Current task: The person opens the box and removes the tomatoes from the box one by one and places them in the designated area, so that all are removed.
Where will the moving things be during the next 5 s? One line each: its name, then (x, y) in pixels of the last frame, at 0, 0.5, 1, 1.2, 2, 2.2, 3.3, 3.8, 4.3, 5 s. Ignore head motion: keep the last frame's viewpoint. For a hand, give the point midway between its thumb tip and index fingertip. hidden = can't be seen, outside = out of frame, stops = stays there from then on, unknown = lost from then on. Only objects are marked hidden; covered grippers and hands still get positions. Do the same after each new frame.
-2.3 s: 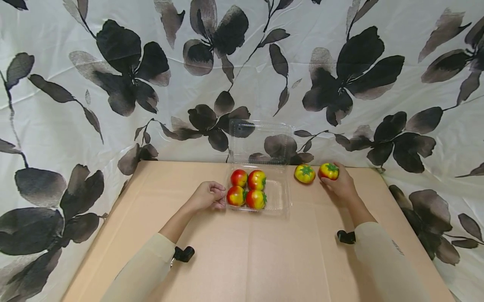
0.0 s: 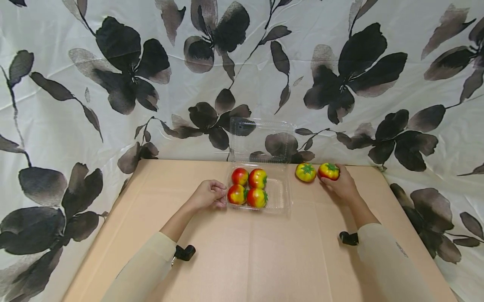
right hand: (330, 171) (334, 170) (325, 173) (316, 176) (270, 190) (265, 192) (253, 200) (252, 201) (254, 201) (256, 198)

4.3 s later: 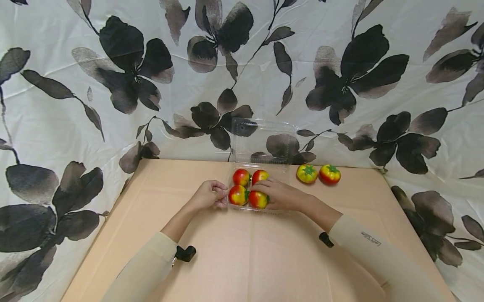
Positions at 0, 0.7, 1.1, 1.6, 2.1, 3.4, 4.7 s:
red and yellow tomato: (259, 199) (261, 197) (265, 194) (277, 191) (290, 185) (340, 170) (357, 171)
right hand: (255, 201) (257, 199) (261, 196) (272, 192) (288, 187) (341, 170) (360, 170)

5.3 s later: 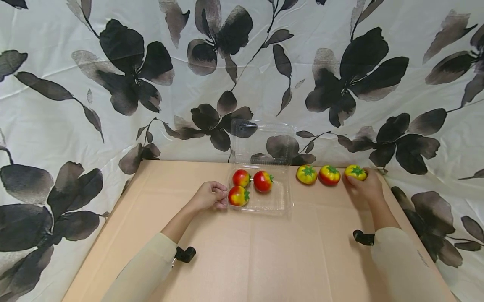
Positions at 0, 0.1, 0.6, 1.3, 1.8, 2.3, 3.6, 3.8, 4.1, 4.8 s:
right hand: (359, 173) (359, 173) (361, 177) (360, 179) (361, 178) (361, 179) (367, 178) (362, 177) (351, 176) (311, 179)

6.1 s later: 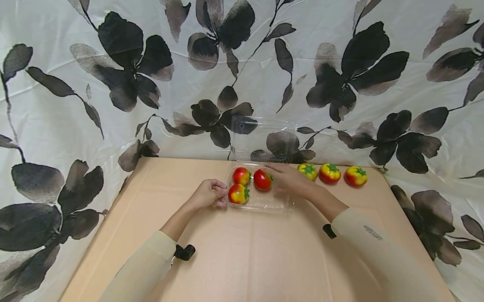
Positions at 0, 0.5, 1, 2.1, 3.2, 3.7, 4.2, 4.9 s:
red and yellow tomato: (262, 180) (262, 180) (261, 181) (268, 178) (286, 174) (303, 178) (313, 184) (314, 191)
right hand: (267, 182) (261, 185) (258, 184) (263, 181) (282, 176) (298, 179) (310, 184) (311, 191)

